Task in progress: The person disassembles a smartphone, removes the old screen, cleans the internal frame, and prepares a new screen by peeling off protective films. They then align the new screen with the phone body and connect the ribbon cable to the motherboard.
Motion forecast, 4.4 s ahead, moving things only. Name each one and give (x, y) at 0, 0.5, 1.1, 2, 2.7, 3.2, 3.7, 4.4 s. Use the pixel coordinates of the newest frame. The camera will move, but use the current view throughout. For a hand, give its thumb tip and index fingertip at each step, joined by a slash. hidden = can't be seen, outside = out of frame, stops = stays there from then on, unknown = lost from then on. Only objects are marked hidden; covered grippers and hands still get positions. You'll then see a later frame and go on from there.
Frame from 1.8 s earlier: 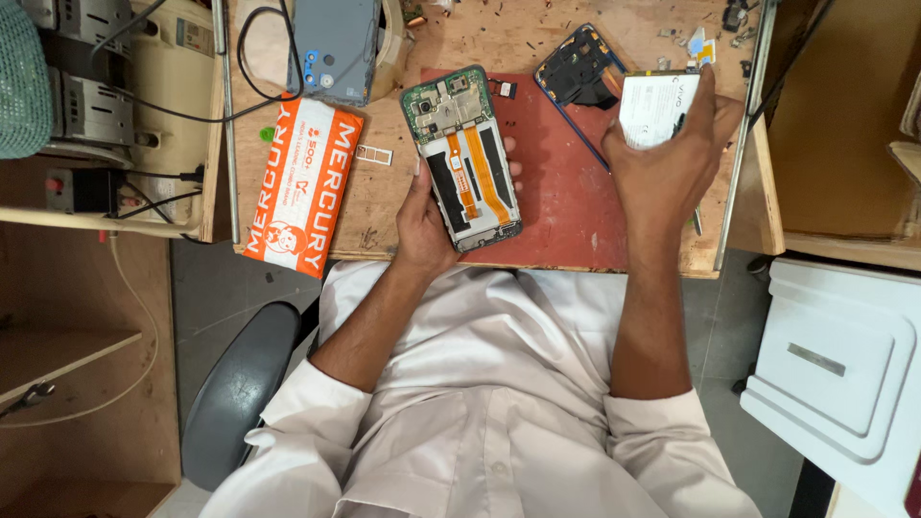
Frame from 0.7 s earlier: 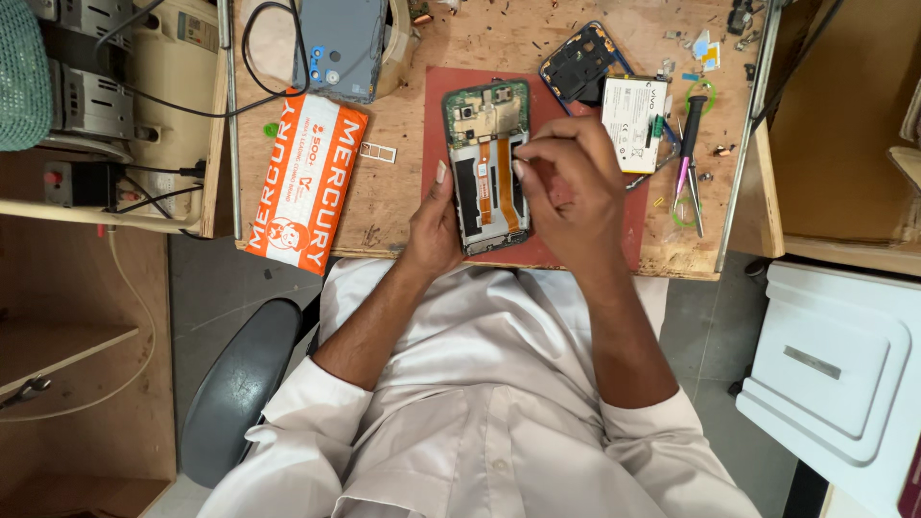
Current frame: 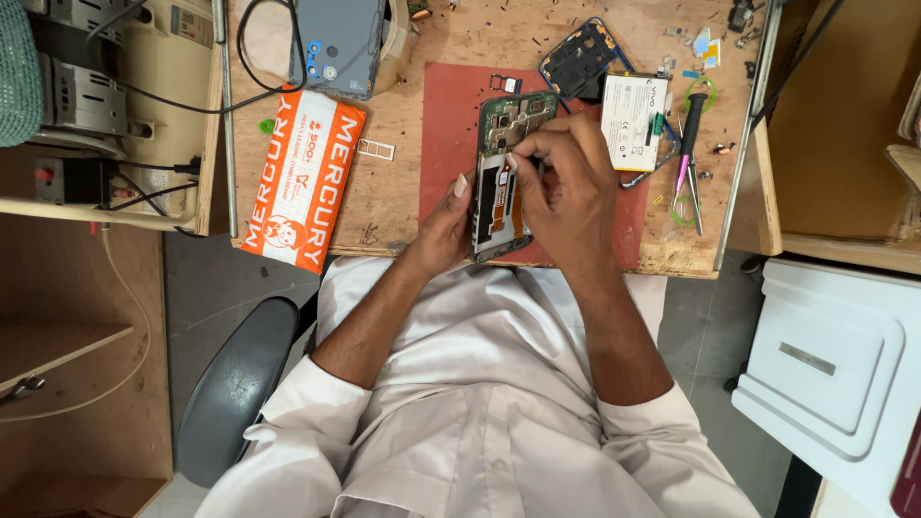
opened smartphone with black screen: (505, 173) (506, 179) (506, 179) (482, 162) (474, 151) (450, 153) (459, 176) (471, 184)
left hand: (459, 177)/(510, 161) (474, 179)/(520, 176) (468, 181)/(514, 186) (439, 166)/(502, 141) (439, 154)/(471, 123) (432, 164)/(484, 112) (394, 203)/(494, 159) (438, 236)/(493, 135)
right hand: (513, 156)/(527, 148) (520, 153)/(529, 152) (514, 164)/(523, 144) (500, 289)/(498, 278) (508, 206)/(503, 173) (463, 251)/(466, 195) (489, 233)/(533, 176) (466, 260)/(516, 158)

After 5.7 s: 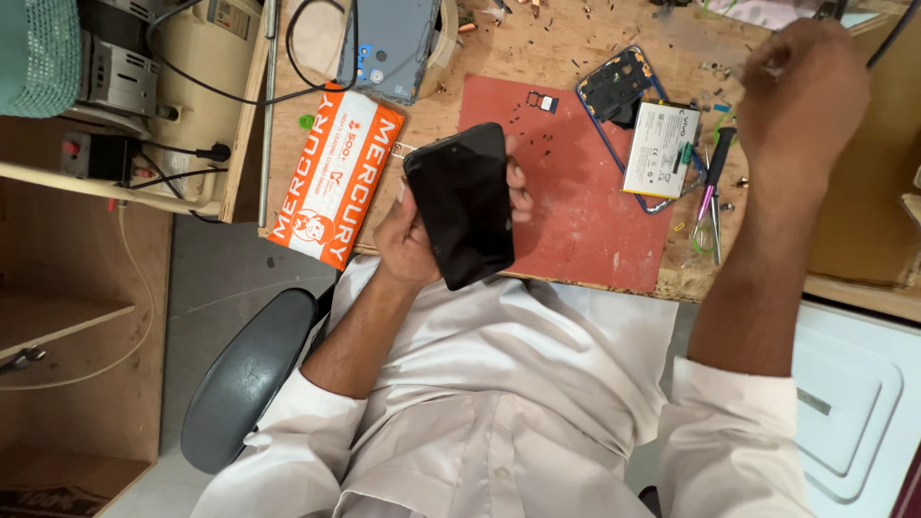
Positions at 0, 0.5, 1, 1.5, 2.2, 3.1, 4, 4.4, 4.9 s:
opened smartphone with black screen: (462, 204) (526, 207) (580, 217) (577, 219) (572, 216) (582, 204) (579, 207) (572, 199) (574, 200)
clear plastic sheet: hidden (891, 94) (681, 254) (683, 278) (680, 278) (681, 279) (685, 292) stops
left hand: (400, 184)/(503, 148) (473, 163)/(554, 171) (569, 181)/(626, 206) (565, 191)/(632, 196) (568, 191)/(635, 198) (569, 200)/(625, 181) (586, 227)/(623, 180) (606, 255)/(598, 163) (616, 234)/(585, 168)
right hand: (757, 87)/(764, 80) (818, 98)/(854, 78) (653, 166)/(676, 159) (640, 178)/(666, 169) (635, 179)/(665, 173) (632, 195)/(652, 192) (632, 193)/(649, 181) (628, 195)/(646, 173) (619, 188)/(639, 176)

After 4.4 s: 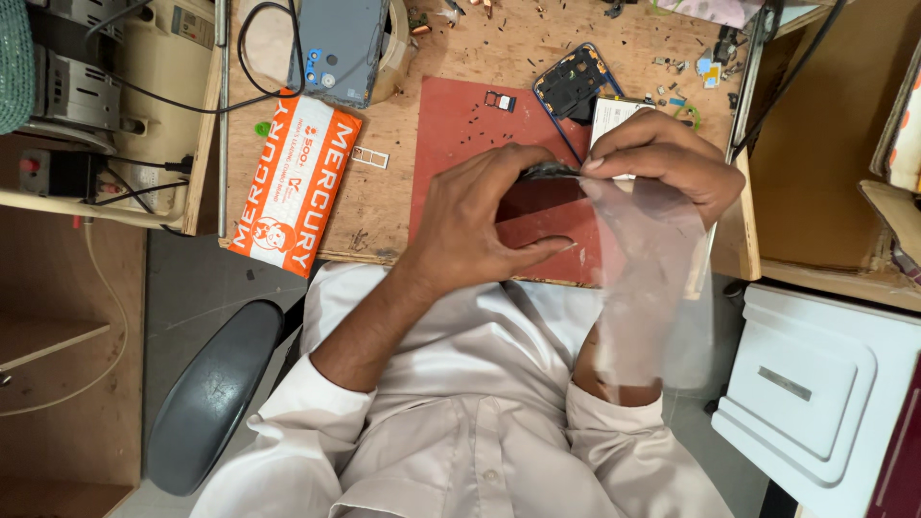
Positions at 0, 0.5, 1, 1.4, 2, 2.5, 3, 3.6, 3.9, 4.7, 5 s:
clear plastic sheet: (648, 281) (645, 278) (625, 261) (635, 274) (745, 234) (755, 143) (759, 80) (664, 298) (602, 305) (612, 323) (606, 320)
left hand: (566, 247)/(551, 156) (577, 226)/(536, 161) (568, 207)/(533, 173) (566, 210)/(533, 182) (569, 220)/(526, 183) (572, 219)/(527, 182) (570, 220)/(520, 181) (567, 220)/(521, 186) (560, 219)/(521, 192) (571, 219)/(521, 196) (571, 222)/(523, 191)
right hand: (584, 186)/(597, 164) (574, 180)/(591, 167) (583, 180)/(596, 167) (582, 182)/(593, 170) (589, 186)/(594, 177) (590, 183)/(597, 176) (600, 178)/(609, 168) (582, 201)/(601, 183) (577, 210)/(595, 201) (579, 219)/(602, 205) (578, 216)/(591, 200)

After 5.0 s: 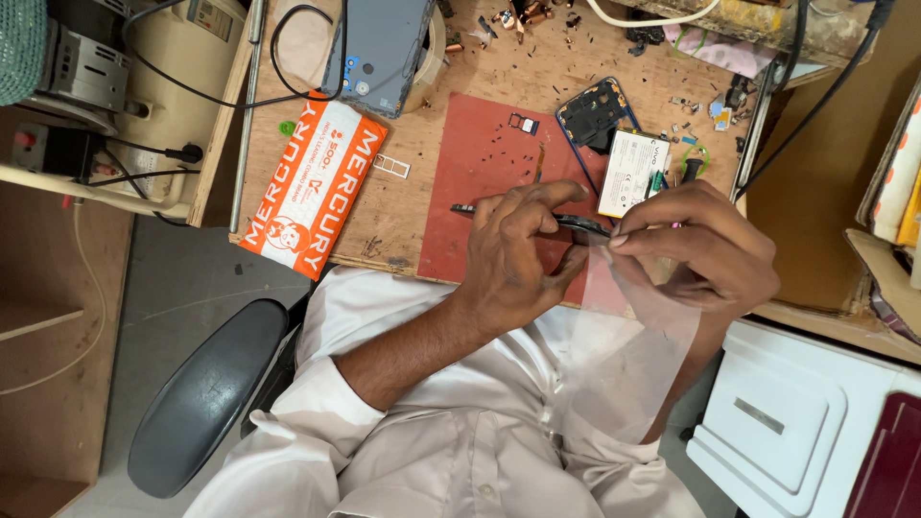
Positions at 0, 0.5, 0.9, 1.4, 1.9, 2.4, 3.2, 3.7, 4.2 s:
opened smartphone with black screen: (554, 224) (556, 230) (530, 225) (529, 225) (532, 226) (531, 228) (539, 208) (534, 199) (527, 201)
clear plastic sheet: (627, 342) (663, 342) (755, 179) (762, 289) (628, 334) (658, 348) (630, 307) (664, 303) (587, 248)
left hand: (589, 245)/(554, 213) (590, 242)/(557, 231) (579, 237)/(551, 242) (575, 239)/(546, 263) (577, 239)/(544, 266) (571, 238)/(540, 266) (561, 218)/(539, 195) (556, 213)/(530, 182) (562, 241)/(547, 183)
right hand: (604, 240)/(623, 227) (607, 247)/(622, 227) (610, 260)/(627, 245) (620, 287)/(621, 255) (611, 289)/(616, 264) (600, 299)/(615, 272) (627, 241)/(615, 213) (609, 225)/(619, 209) (601, 206)/(614, 198)

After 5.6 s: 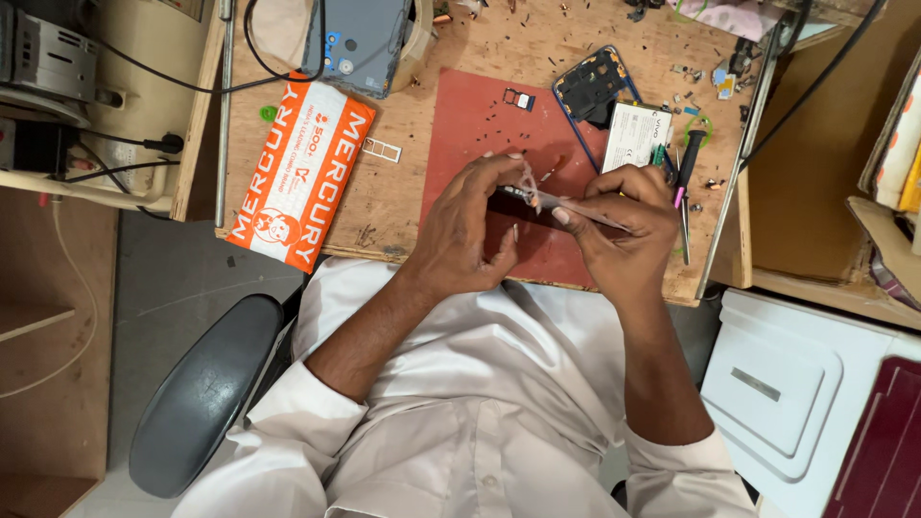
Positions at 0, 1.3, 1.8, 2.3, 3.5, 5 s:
opened smartphone with black screen: (512, 201) (560, 211) (565, 209) (561, 208) (561, 204) (533, 172)
clear plastic sheet: (564, 201) (677, 253) (644, 229) (661, 219) (653, 225) (595, 196)
left hand: (511, 227)/(513, 159) (524, 232)/(529, 181) (524, 233)/(530, 181) (529, 235)/(529, 181) (524, 227)/(527, 164) (567, 224)/(518, 151)
right hand: (555, 210)/(568, 196) (644, 233)/(650, 221) (636, 219)/(638, 212) (610, 229)/(622, 225) (612, 234)/(622, 224) (624, 200)/(617, 163)

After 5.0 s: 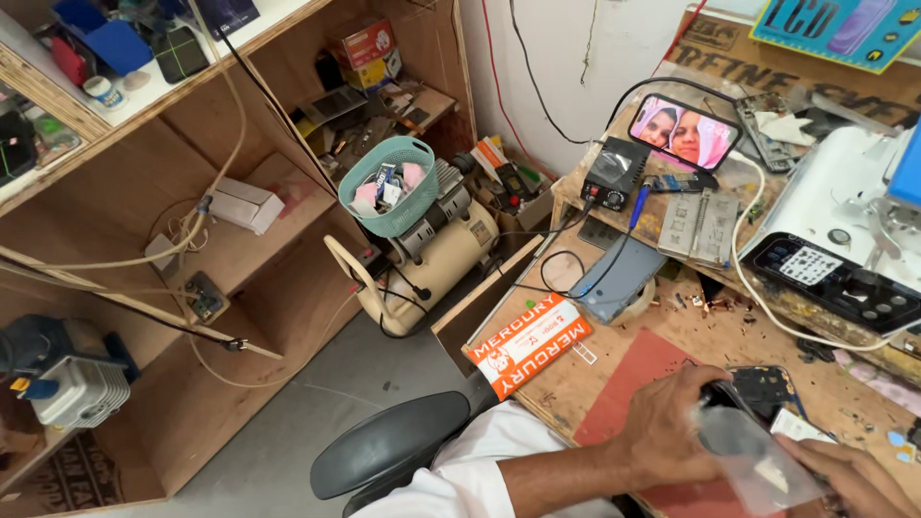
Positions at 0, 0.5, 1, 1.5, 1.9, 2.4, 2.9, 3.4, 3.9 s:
opened smartphone with black screen: (722, 403) (726, 405) (733, 408) (739, 418) (743, 427) (748, 430) (755, 426) (751, 424) (742, 436)
clear plastic sheet: (755, 458) (789, 450) (821, 455) (758, 445) (838, 496) (762, 464) (774, 484) (714, 484) (752, 487)
left hand: (743, 457)/(714, 382) (756, 446)/(716, 364) (731, 433)/(741, 368) (744, 452)/(761, 401) (736, 452)/(767, 412) (725, 450)/(758, 424) (731, 440)/(752, 415) (728, 434)/(747, 417) (719, 443)/(739, 427)
right hand: (788, 477)/(786, 438) (781, 449)/(809, 443) (753, 439)/(764, 437) (734, 457)/(729, 448) (748, 456)/(761, 455) (734, 463)/(743, 448) (750, 466)/(751, 454) (716, 463)/(730, 456) (701, 452)/(716, 460)

